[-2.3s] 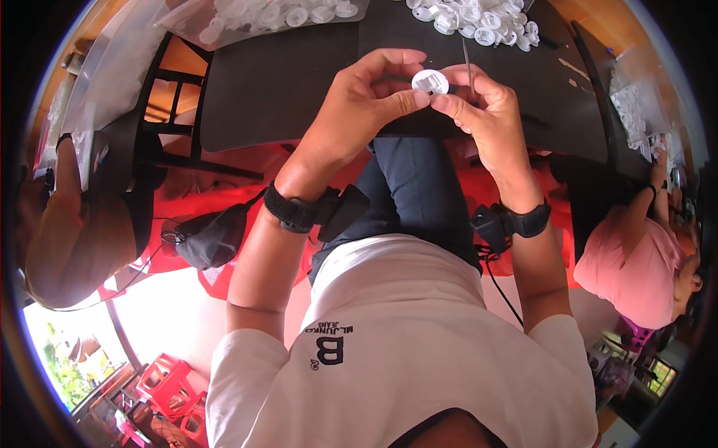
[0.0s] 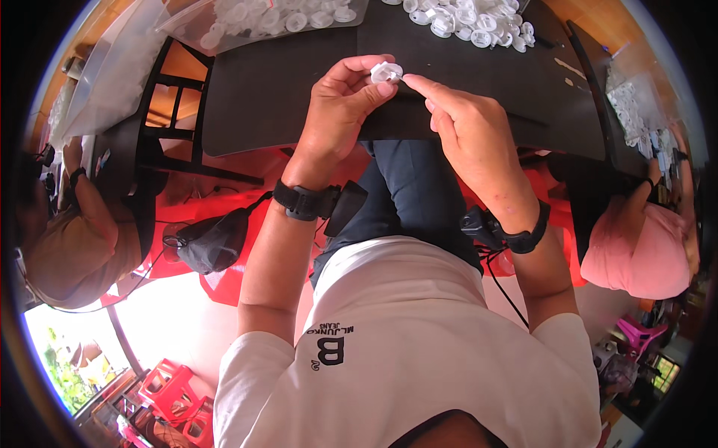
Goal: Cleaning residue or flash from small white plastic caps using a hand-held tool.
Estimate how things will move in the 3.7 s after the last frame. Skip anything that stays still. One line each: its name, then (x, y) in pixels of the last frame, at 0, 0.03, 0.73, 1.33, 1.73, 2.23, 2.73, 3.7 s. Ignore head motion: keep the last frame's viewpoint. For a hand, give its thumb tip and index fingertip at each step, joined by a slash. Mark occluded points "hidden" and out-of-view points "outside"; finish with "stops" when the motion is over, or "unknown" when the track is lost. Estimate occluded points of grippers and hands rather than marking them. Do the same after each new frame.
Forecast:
thin metal hand tool: (402, 80) (402, 80) (399, 78) (408, 80) (423, 72) (409, 83) (404, 83) (403, 81)
right hand: (441, 104)/(411, 73) (441, 105)/(411, 74) (437, 103)/(411, 75) (445, 97)/(419, 79) (461, 101)/(440, 76) (455, 112)/(425, 80) stops

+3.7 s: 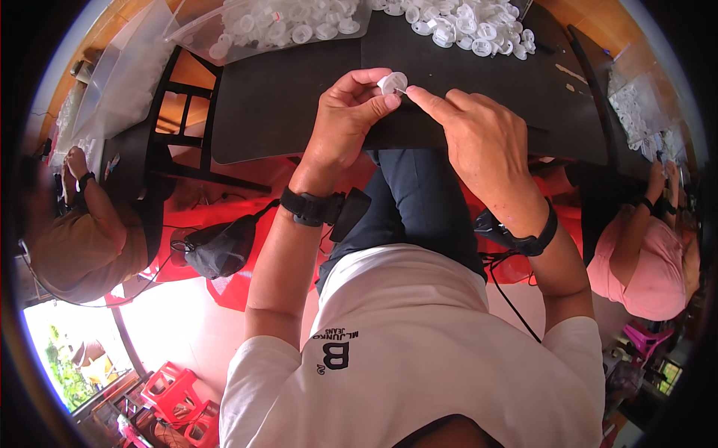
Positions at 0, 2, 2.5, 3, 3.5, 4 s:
thin metal hand tool: (404, 92) (406, 97) (479, 101) (497, 97) (497, 81) (496, 88)
small white plastic cap: (393, 85) (398, 88) (385, 82) outside hidden hidden
left hand: (393, 98)/(389, 74) (401, 102)/(395, 78) (384, 93)/(383, 69) outside (440, 47)/(455, 29) (430, 41)/(435, 31)
right hand: (452, 118)/(422, 91) (443, 119)/(419, 97) (454, 120)/(440, 112) (487, 104)/(471, 100) (490, 86)/(482, 81) (489, 88)/(480, 85)

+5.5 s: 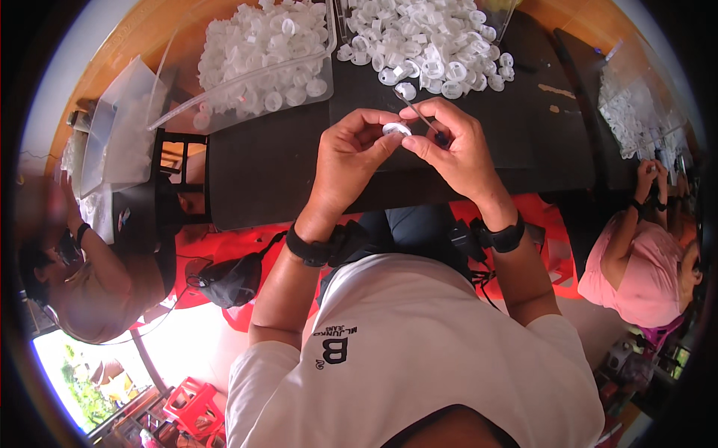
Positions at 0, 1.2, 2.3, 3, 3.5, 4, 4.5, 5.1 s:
thin metal hand tool: (425, 121) (442, 106) (425, 115) (428, 117) (418, 120) (416, 107) (408, 128) (403, 128)
small white plastic cap: (396, 131) (399, 114) (393, 118) (392, 119) (388, 123) (381, 118) (373, 117) (374, 118)
left hand: (396, 137)/(397, 121) (390, 123)/(392, 101) (397, 126)/(396, 109) (389, 124)/(391, 111) (390, 126)/(393, 114) (373, 129)/(378, 106) (370, 127)/(372, 106) (371, 129)/(372, 106)
right hand: (406, 139)/(410, 120) (404, 129)/(412, 108) (399, 128)/(406, 112) (399, 129)/(402, 112) (395, 131)/(396, 114) (384, 133)/(387, 118) (423, 141)/(403, 117) (418, 140)/(395, 119)

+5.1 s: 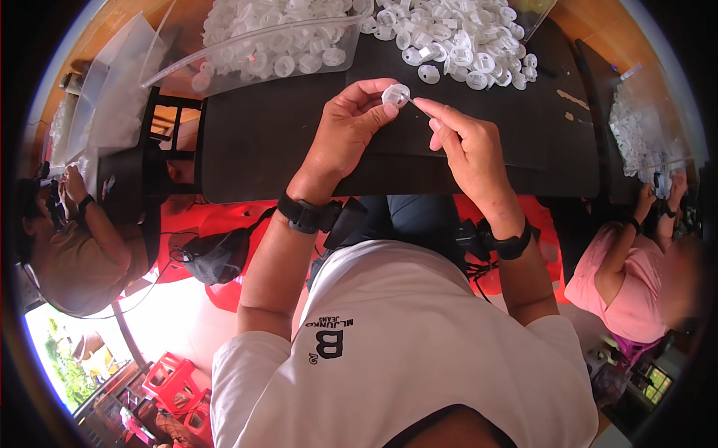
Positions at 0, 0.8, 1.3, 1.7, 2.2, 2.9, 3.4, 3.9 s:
thin metal hand tool: (426, 111) (416, 107) (418, 104) (428, 95) (427, 113) (412, 108) stops
right hand: (440, 126)/(419, 101) (445, 121)/(421, 99) (450, 118)/(430, 102) (408, 113)/(406, 88) (440, 127)/(426, 103) (446, 135)/(424, 107) stops

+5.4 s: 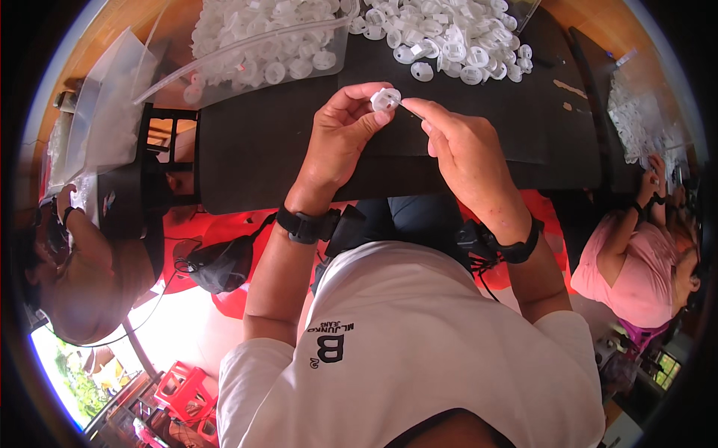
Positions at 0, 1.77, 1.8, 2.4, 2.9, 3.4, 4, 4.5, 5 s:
thin metal hand tool: (415, 114) (452, 133) (459, 132) (481, 122) (479, 117) (447, 92) stops
small white plastic cap: (386, 100) (381, 106) (370, 80) hidden hidden hidden hidden hidden hidden
small white plastic cap: (422, 72) (422, 72) (422, 72) (422, 69) (423, 66) (412, 97) (412, 100) (411, 104) (412, 94)
left hand: (386, 113)/(385, 87) (372, 112)/(371, 78) (365, 103)/(364, 63) (424, 90)/(438, 73) (416, 84)/(421, 68) (391, 100)/(398, 90) (404, 111)/(404, 91) (402, 113)/(401, 98) (406, 104)/(402, 85)
right hand: (434, 125)/(408, 96) (446, 142)/(441, 117) (453, 144)/(452, 119) (466, 119)/(463, 108) (460, 122)/(455, 106) (422, 100)/(418, 80) (422, 103)/(418, 92) (420, 113)/(413, 95) (416, 109)/(419, 88)

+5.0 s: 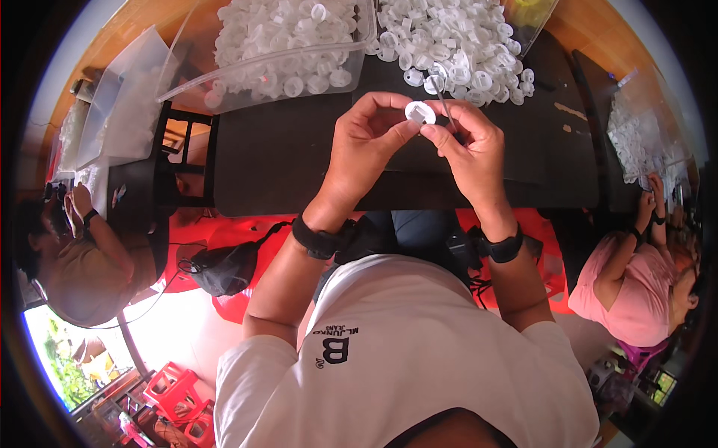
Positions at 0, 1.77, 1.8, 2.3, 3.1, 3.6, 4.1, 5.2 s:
thin metal hand tool: (448, 113) (450, 116) (454, 113) (446, 125) (442, 130) (438, 137) (460, 127) (409, 126)
small white plastic cap: (420, 114) (416, 118) (418, 115) (414, 117) (416, 115) (411, 119) (426, 115) (397, 119)
left hand: (414, 123)/(411, 105) (408, 121)/(412, 109) (408, 120)/(412, 106) (419, 128)/(421, 103) (411, 128)/(421, 106) (412, 125)/(416, 107) (421, 124)/(424, 105) (397, 128)/(396, 104)
right hand: (423, 128)/(427, 109) (421, 134)/(425, 117) (421, 132)/(425, 116) (422, 129)/(426, 111) (422, 129)/(429, 110) (424, 129)/(425, 111) (431, 130)/(434, 113) (436, 153)/(418, 123)

